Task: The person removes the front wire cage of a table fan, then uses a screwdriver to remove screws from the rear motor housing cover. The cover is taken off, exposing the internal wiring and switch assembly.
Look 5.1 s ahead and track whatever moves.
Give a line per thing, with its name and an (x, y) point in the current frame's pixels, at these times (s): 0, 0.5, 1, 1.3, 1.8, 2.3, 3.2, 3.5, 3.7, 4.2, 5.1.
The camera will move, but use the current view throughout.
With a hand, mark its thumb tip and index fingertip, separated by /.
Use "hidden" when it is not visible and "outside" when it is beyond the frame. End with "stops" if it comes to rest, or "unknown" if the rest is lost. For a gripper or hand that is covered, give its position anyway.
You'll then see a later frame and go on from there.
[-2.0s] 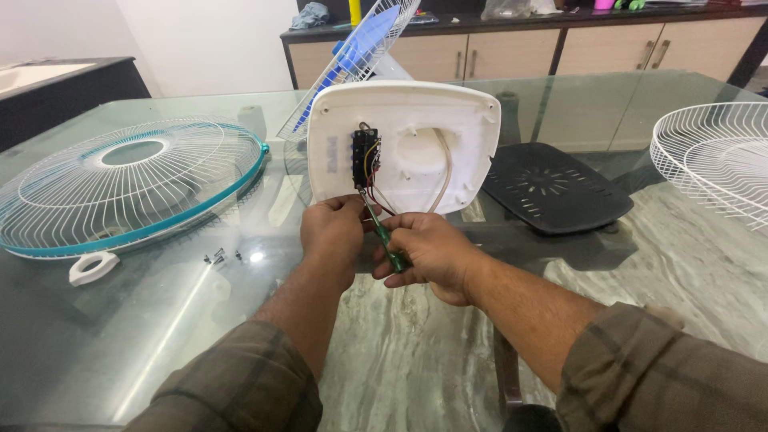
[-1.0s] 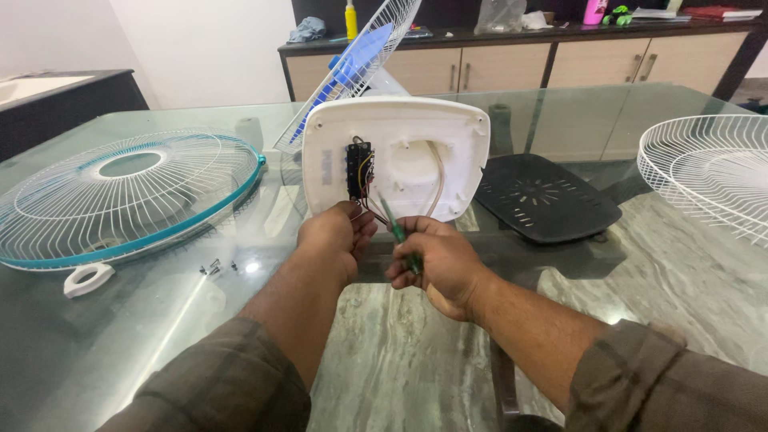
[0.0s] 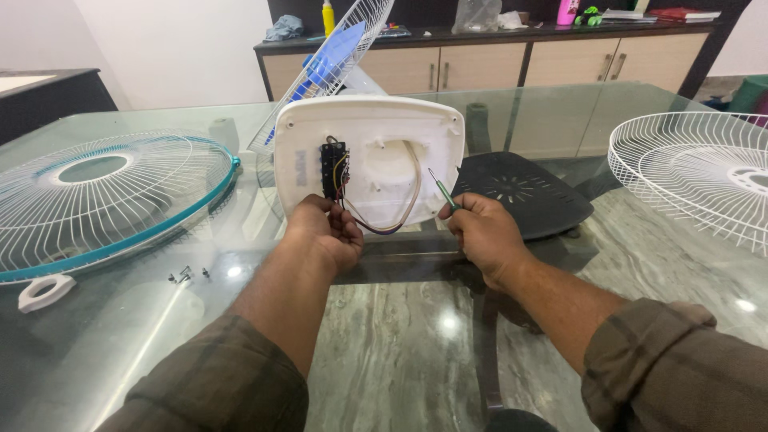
green screwdriver: (446, 196) (446, 196) (442, 197) (442, 199) (433, 204) (420, 238) (412, 227) (391, 233) (384, 238) (398, 227) (392, 234)
black switch assembly with blue buttons: (334, 170) (335, 175) (323, 197) (314, 208) (302, 247) (308, 250) (315, 251) (333, 242) (350, 243) (348, 237) (346, 244)
bundle of colored wires: (383, 232) (382, 233) (385, 232) (379, 234) (372, 237) (369, 239) (372, 241) (369, 242) (373, 252) stops
left hand: (330, 201)/(334, 205) (333, 212)/(333, 208) (327, 209)/(338, 212) (312, 214)/(326, 224) (270, 242)/(277, 257) (256, 270)/(251, 274) (325, 280)/(292, 256) (351, 273)/(318, 255) (360, 275)/(333, 256) (345, 256)/(351, 238) (339, 246)/(350, 248)
right hand: (452, 221)/(442, 217) (451, 219)/(442, 219) (449, 220)/(438, 222) (448, 223)/(438, 223) (441, 225)/(434, 227) (423, 249)/(421, 240) (423, 244)/(420, 226) (370, 264)/(385, 246) (369, 274)/(382, 259) (374, 256)/(392, 253) (370, 278)/(390, 257)

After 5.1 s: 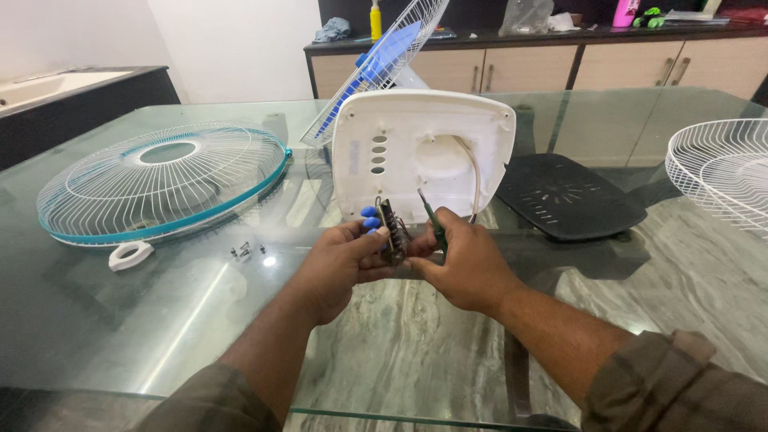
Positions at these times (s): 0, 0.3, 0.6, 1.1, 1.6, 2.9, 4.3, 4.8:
green screwdriver: (434, 222) (436, 221) (437, 218) (459, 207) (470, 207) (452, 218) (458, 214) (458, 216)
black switch assembly with blue buttons: (388, 230) (384, 228) (384, 232) (364, 230) (349, 228) hidden hidden hidden
left hand: (382, 232)/(391, 234) (382, 237)/(392, 233) (382, 242)/(383, 232) (366, 231)/(368, 233) (358, 243)/(325, 217) (387, 241)/(384, 253) (391, 231)/(382, 234) (401, 244)/(390, 247)
right hand: (411, 264)/(431, 245) (415, 257)/(431, 244) (422, 252)/(437, 245) (430, 244)/(448, 232) (436, 246)/(459, 228) (420, 257)/(448, 243) (428, 252)/(453, 239) (426, 254)/(453, 241)

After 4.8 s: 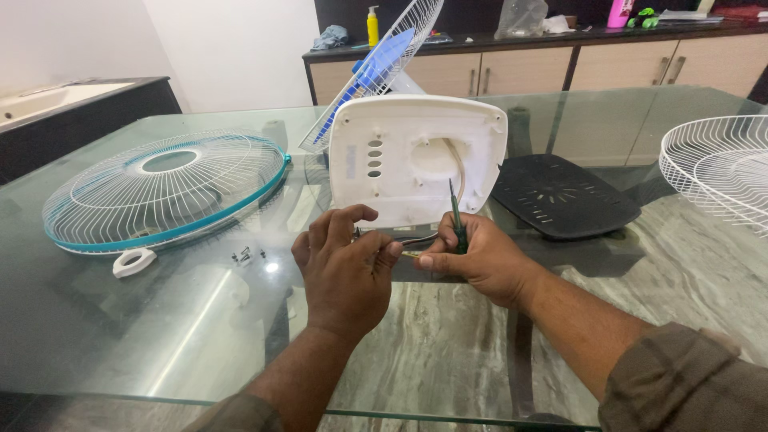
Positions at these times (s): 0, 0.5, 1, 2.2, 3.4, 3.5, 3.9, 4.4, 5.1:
green screwdriver: (457, 220) (476, 216) (442, 221) (433, 232) (452, 219) (454, 218) (465, 210) (457, 216) (477, 230)
black switch assembly with blue buttons: hidden (343, 247) (366, 256) (377, 263) (375, 264) (374, 263) (360, 260) (366, 259) (355, 273)
bundle of colored wires: (415, 242) (418, 240) (412, 249) (404, 264) (412, 267) (411, 266) (411, 263) (407, 262) (419, 249)
left hand: (401, 248)/(390, 251) (351, 234)/(316, 230) (364, 251)/(352, 252) (376, 258)/(346, 207) (402, 256)/(398, 254) (402, 256)/(399, 254) (383, 243)/(380, 240) (388, 251)/(388, 248) (342, 245)/(313, 240)
right hand: (426, 257)/(453, 244) (447, 252)/(473, 243) (426, 273)/(446, 247) (408, 265)/(429, 255) (419, 257)/(447, 243) (420, 254)/(449, 243) (427, 249)/(454, 233) (420, 255)/(449, 241) (459, 280)/(481, 257)

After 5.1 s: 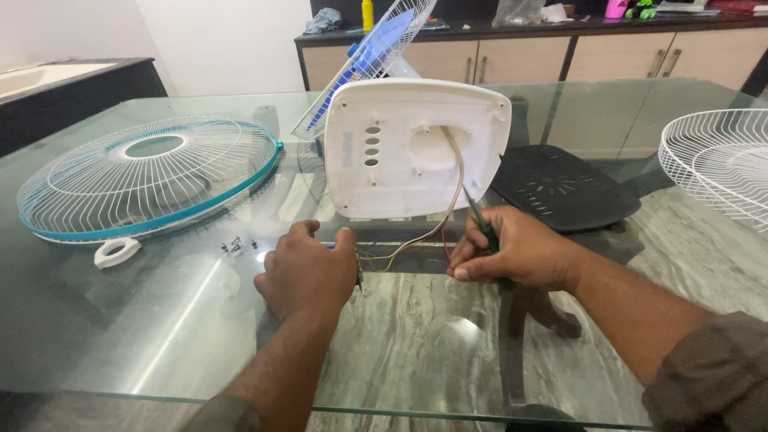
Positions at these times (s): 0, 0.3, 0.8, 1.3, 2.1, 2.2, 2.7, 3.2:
green screwdriver: (480, 220) (477, 209) (439, 206) (428, 219) (445, 208) (452, 208) (462, 199) (458, 203)
black switch assembly with blue buttons: (354, 263) (359, 262) (380, 257) (384, 248) (383, 238) (359, 228) (356, 240) (358, 243)
bundle of colored wires: (420, 239) (422, 243) (410, 257) (404, 260) (412, 263) stops
left hand: (342, 233)/(311, 228) (342, 234)/(337, 224) (379, 246)/(373, 213) (388, 241)/(370, 246) (383, 236)/(378, 219) (368, 231)/(361, 218) (376, 231)/(355, 207) (382, 236)/(375, 235)
right hand: (461, 271)/(484, 248) (452, 248)/(476, 241) (418, 232)/(423, 227) (409, 257)/(422, 236) (416, 249)/(439, 232) (423, 245)/(444, 230) (424, 234)/(451, 223) (421, 243)/(449, 227)

